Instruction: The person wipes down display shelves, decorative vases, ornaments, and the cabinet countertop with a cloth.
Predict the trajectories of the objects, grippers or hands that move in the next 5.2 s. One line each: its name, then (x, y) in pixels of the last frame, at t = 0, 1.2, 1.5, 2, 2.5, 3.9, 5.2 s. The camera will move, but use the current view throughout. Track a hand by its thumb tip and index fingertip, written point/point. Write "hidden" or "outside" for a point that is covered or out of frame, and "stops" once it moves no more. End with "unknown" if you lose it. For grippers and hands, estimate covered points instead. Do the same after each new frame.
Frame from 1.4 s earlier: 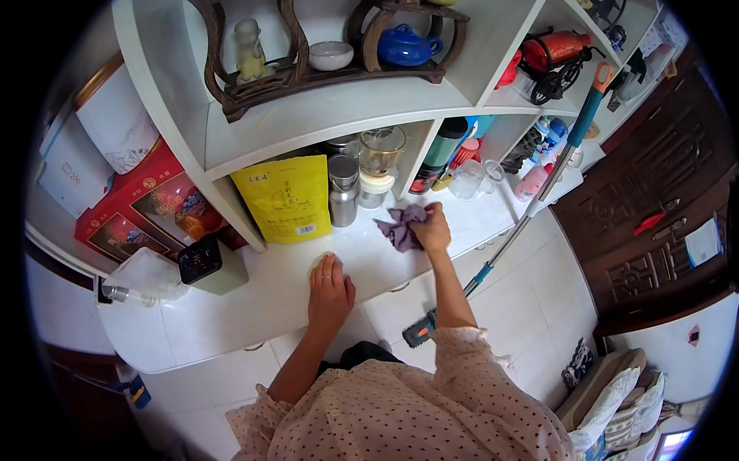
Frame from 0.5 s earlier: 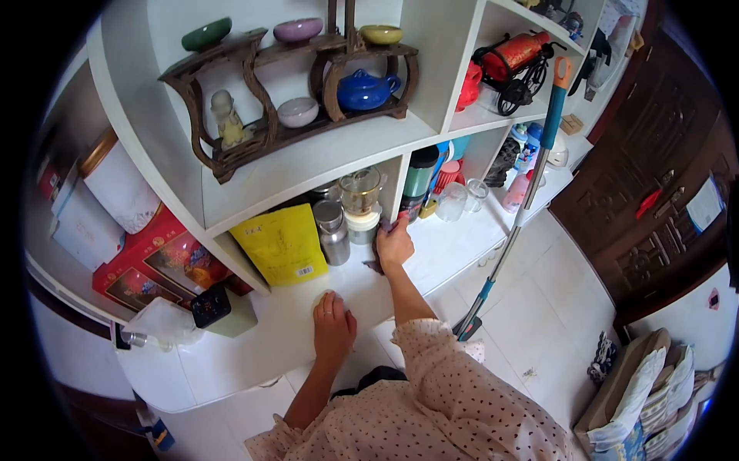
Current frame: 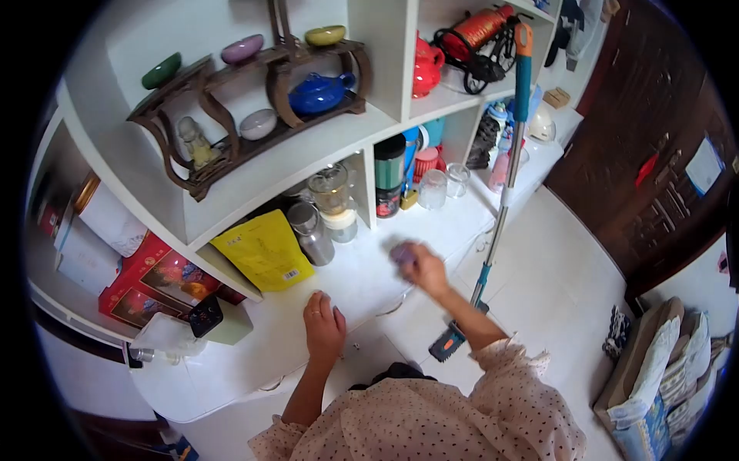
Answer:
purple cloth: (402, 256) (319, 327) (164, 227) hidden hidden hidden hidden
left hand: (336, 312)/(328, 298) (304, 331)/(284, 319) (229, 360)/(207, 358) (178, 391)/(161, 390) unknown
right hand: (406, 262)/(405, 245) (316, 324)/(313, 309) (169, 225)/(170, 191) unknown

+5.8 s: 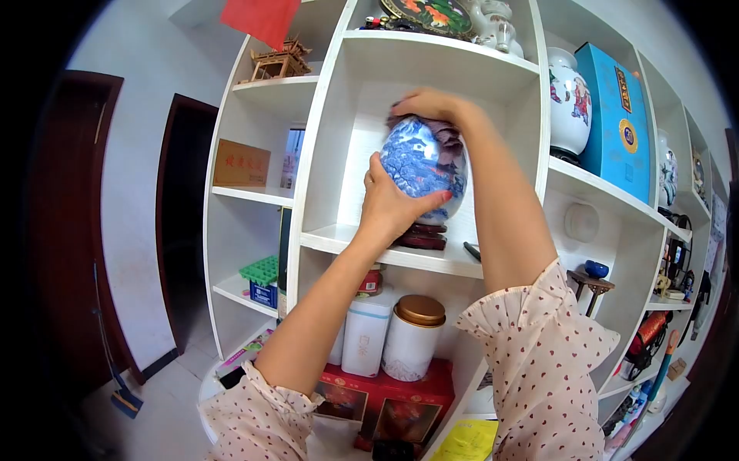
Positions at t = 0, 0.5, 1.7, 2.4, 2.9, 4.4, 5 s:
purple cloth: (433, 124) (395, 111) (479, 189) (439, 78) (435, 72) (528, 280) (347, 247)
left hand: (446, 199)/(375, 153) (440, 200)/(374, 153) (444, 198)/(371, 154) (444, 198)/(369, 153) (447, 200)/(369, 155) (324, 185)/(322, 166) (246, 420)/(230, 402)
right hand: (392, 115)/(397, 115) (393, 147)/(393, 129) (478, 124)/(475, 150) (417, 28)/(447, 42) (395, 30)/(429, 33) (519, 227)/(529, 217) (330, 217)/(339, 211)

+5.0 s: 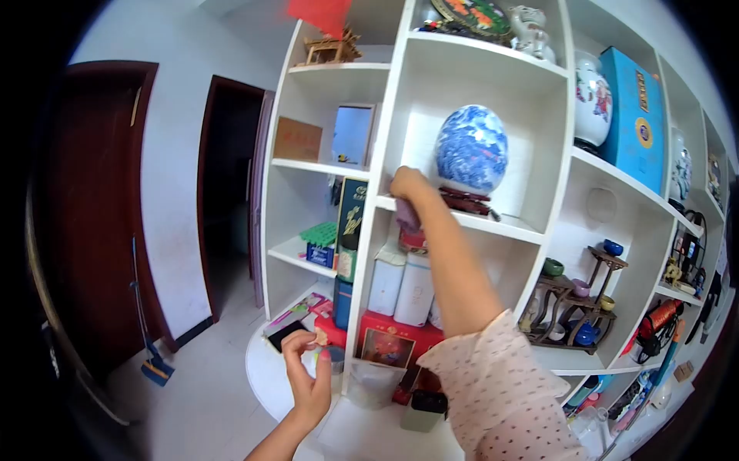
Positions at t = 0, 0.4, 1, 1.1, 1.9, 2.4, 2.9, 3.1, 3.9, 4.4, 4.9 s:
purple cloth: (405, 212) (384, 214) (357, 354) (362, 320) (364, 304) (336, 401) (362, 316) (365, 328) (366, 318) (355, 383) (345, 391)
translucent white pouch: (373, 385) (373, 385) (373, 385) (373, 385) (373, 385) (373, 385) (367, 406) (371, 412) (371, 415) (362, 418) (367, 411)
left hand: (320, 354)/(309, 337) (309, 376)/(300, 364) (304, 393)/(295, 384) (300, 394)/(292, 385) (350, 362)/(339, 338) (325, 396)/(316, 382) (355, 325)/(366, 313) (361, 339)/(367, 328) (352, 326)/(362, 313) (351, 395)/(355, 385) (343, 395)/(336, 384)
right hand: (392, 186)/(398, 182) (375, 193)/(380, 185) (344, 314)/(349, 313) (359, 290)/(363, 289) (369, 273)/(374, 267) (334, 392)/(330, 381) (378, 413)/(375, 410) (384, 421)/(380, 418) (386, 416)/(383, 412) (379, 418)/(374, 411) (382, 415)/(375, 408)

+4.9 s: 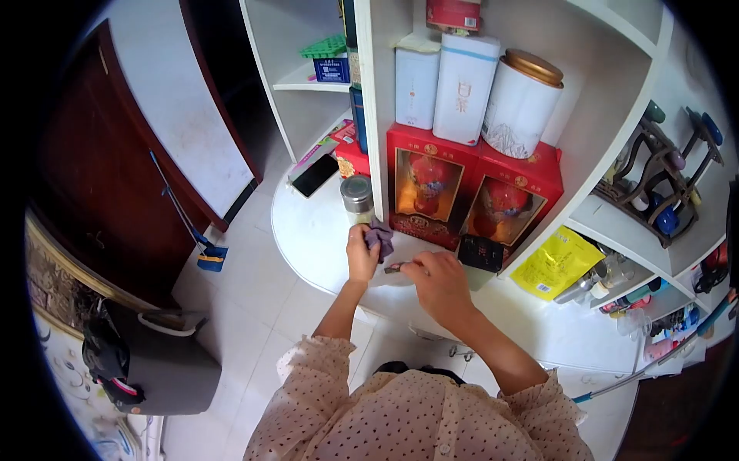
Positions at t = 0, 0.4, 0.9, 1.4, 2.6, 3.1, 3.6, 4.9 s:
purple cloth: (379, 237) (376, 101) (384, 215) (388, 238) (386, 235) (386, 232) (387, 248) (389, 237)
left hand: (376, 242)/(367, 229) (360, 91)/(350, 76) (375, 218)/(373, 207) (375, 230)/(375, 221) (377, 226)/(373, 216) (377, 221)/(374, 212) (377, 216)/(383, 228) (384, 217)/(381, 213)

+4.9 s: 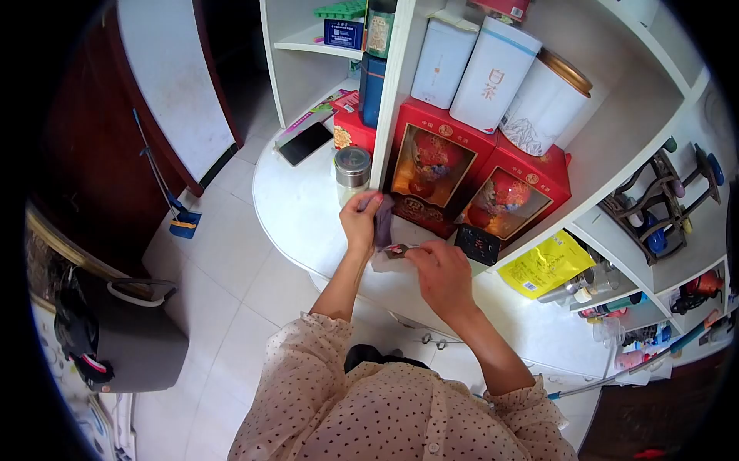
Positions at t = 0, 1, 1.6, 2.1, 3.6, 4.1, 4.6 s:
purple cloth: (382, 218) (386, 223) (385, 226) (393, 249) (356, 240) (351, 251) (350, 266)
translucent white pouch: (393, 257) (413, 304) (415, 318) (418, 317) (416, 318) (424, 257) (406, 209)
left hand: (380, 195)/(377, 191) (400, 245)/(390, 216) (397, 240)/(393, 221) (402, 264)/(399, 247) (357, 254)/(364, 236) (354, 268)/(358, 252) (347, 286)/(355, 272)
right hand: (421, 265)/(412, 254) (446, 304)/(432, 292) (451, 318)/(439, 307) (456, 319)/(445, 309) (450, 313)/(438, 303) (463, 260)/(451, 249) (428, 193)/(419, 181)

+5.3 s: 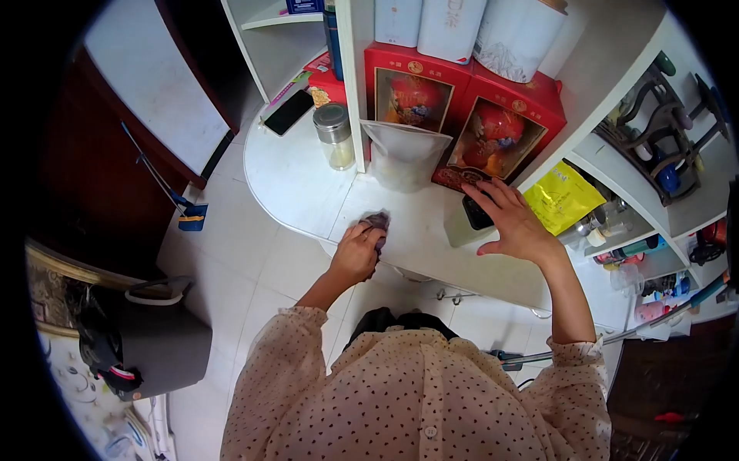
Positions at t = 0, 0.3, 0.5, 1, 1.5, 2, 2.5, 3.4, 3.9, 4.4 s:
purple cloth: (374, 227) (379, 211) (415, 212) (463, 205) (459, 210) (476, 248) (519, 244) (335, 201) (387, 228) (416, 244)
green tin with black lid: (469, 219) (484, 233) (507, 255) (533, 277) (548, 292) (540, 293) (563, 308) (467, 204) (472, 199) (480, 199)
left hand: (372, 248)/(381, 234) (381, 230)/(386, 212) (419, 237)/(424, 216) (471, 227)/(473, 217) (465, 224)/(466, 214) (465, 265)/(476, 260) (513, 261)/(525, 251) (335, 224)/(343, 211) (380, 246)/(391, 237) (405, 262)/(421, 251)
right hand: (484, 235)/(471, 186) (500, 255)/(490, 203) (522, 284)/(526, 233) (544, 305)/(560, 258) (555, 321)/(574, 276) (549, 321)/(568, 276) (568, 338)/(593, 294) (481, 224)/(480, 176) (486, 210)/(488, 160) (497, 320)/(508, 293)

